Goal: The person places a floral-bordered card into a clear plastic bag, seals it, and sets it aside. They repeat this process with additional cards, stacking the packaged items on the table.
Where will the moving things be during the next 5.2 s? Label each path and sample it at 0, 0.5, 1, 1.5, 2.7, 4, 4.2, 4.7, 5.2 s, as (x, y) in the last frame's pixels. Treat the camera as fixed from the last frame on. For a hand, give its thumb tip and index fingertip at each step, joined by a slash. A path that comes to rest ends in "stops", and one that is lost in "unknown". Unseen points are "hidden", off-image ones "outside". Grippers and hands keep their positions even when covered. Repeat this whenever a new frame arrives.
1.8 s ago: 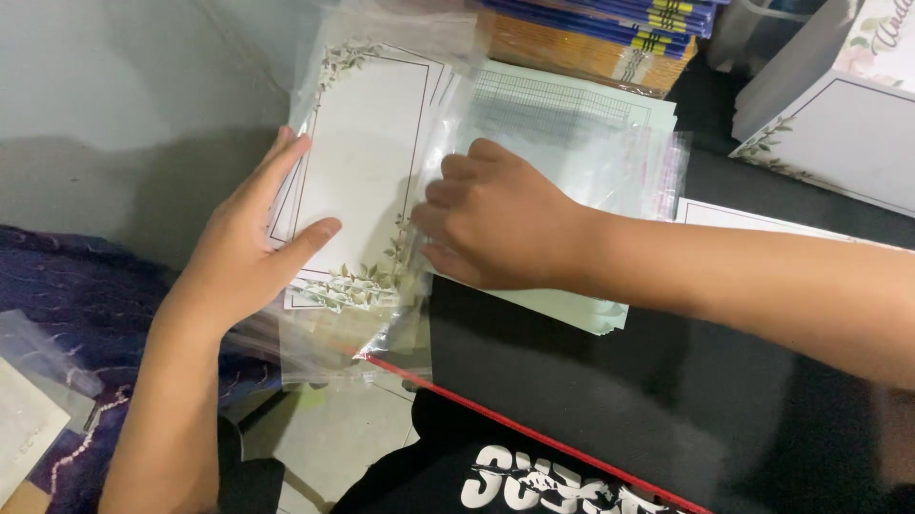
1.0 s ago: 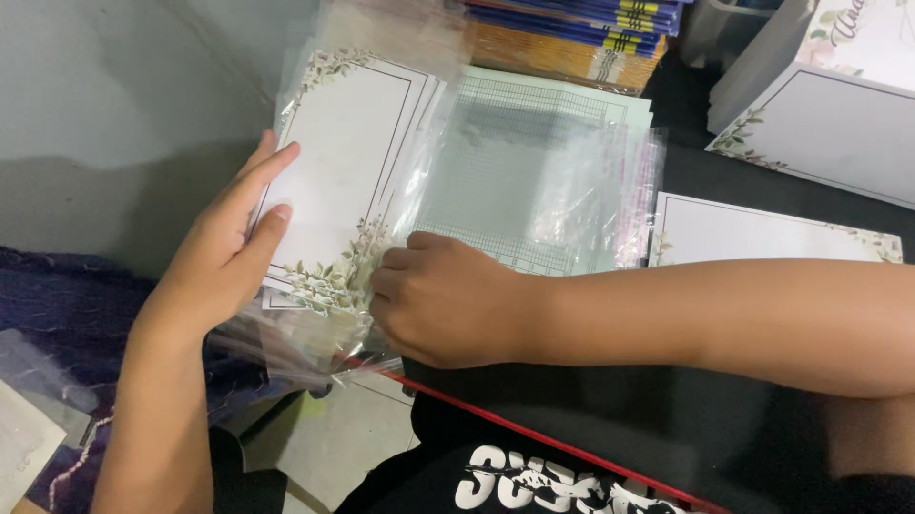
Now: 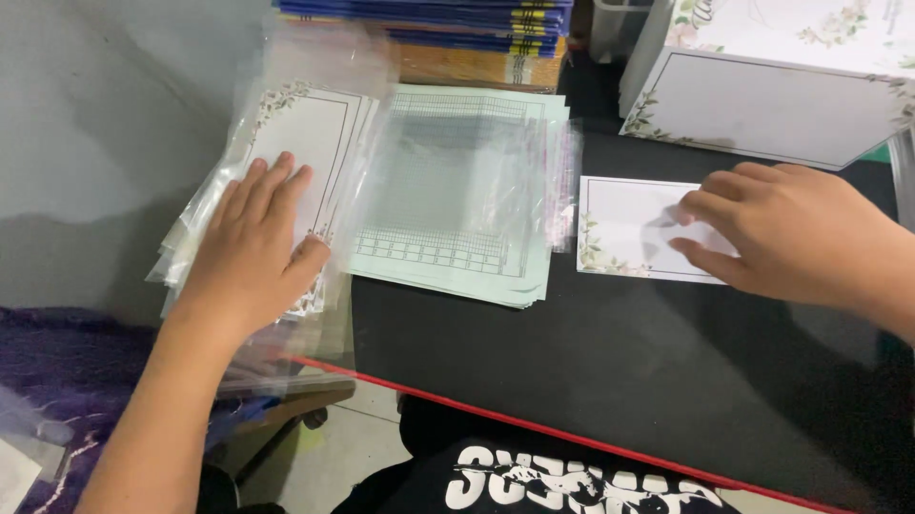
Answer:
floral card in clear plastic bag: (283, 197) (289, 177) stops
white floral-bordered card: (683, 231) (710, 232) (699, 228) stops
left hand: (308, 240)/(303, 170) (622, 306)/(664, 213) (642, 266)/(667, 206) (627, 260)/(651, 216) (620, 256)/(645, 215) (637, 250)/(648, 217) stops
right hand: (680, 251)/(688, 216) (718, 243)/(701, 185) stops

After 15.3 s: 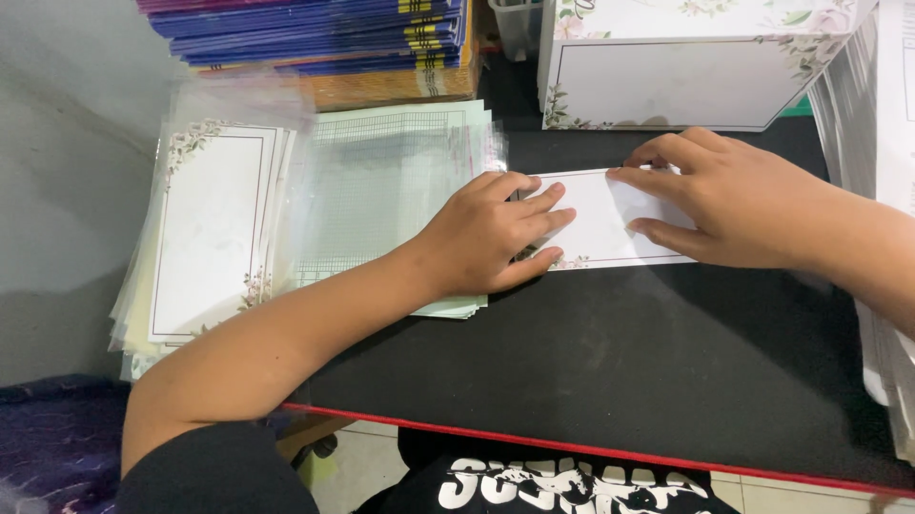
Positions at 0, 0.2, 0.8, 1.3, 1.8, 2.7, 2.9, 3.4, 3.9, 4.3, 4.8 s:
right hand: (643, 231)/(612, 173) (642, 231)/(610, 173) (643, 231)/(612, 173) (644, 230)/(612, 173) (643, 231)/(612, 172) (643, 231)/(611, 173) (644, 231)/(612, 172) (644, 230)/(612, 172) (644, 232)/(613, 173) (635, 245)/(616, 171) (640, 261)/(653, 161)

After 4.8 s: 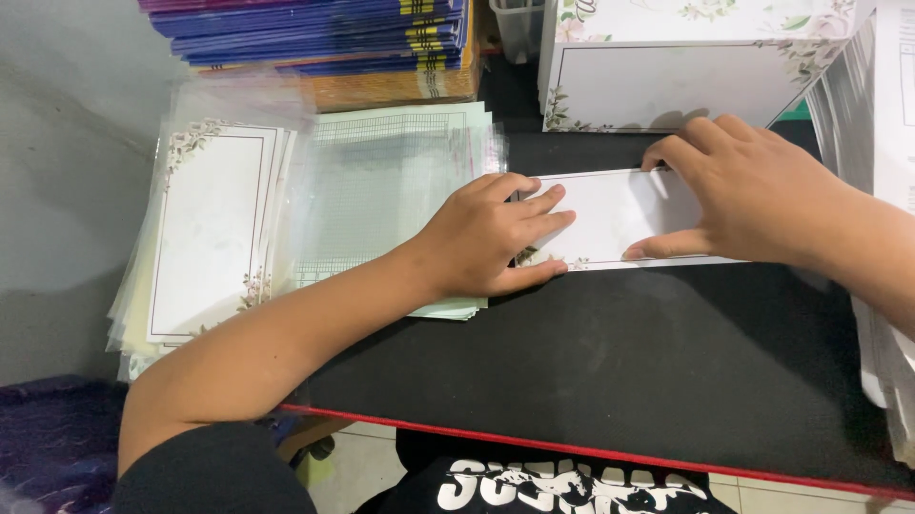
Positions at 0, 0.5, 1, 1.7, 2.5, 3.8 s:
white floral-bordered card: (616, 218) (617, 219) (615, 219) (619, 216) (619, 203) (615, 193)
left hand: (563, 267)/(571, 216) (565, 267)/(558, 228) (565, 274)/(553, 229) (566, 270)/(550, 230) (566, 235)/(561, 234) (549, 211)/(574, 199)
right hand: (638, 262)/(652, 162) (646, 274)/(618, 205) (642, 269)/(615, 215) (643, 256)/(618, 232) (638, 246)/(633, 223) (661, 211)/(617, 178)

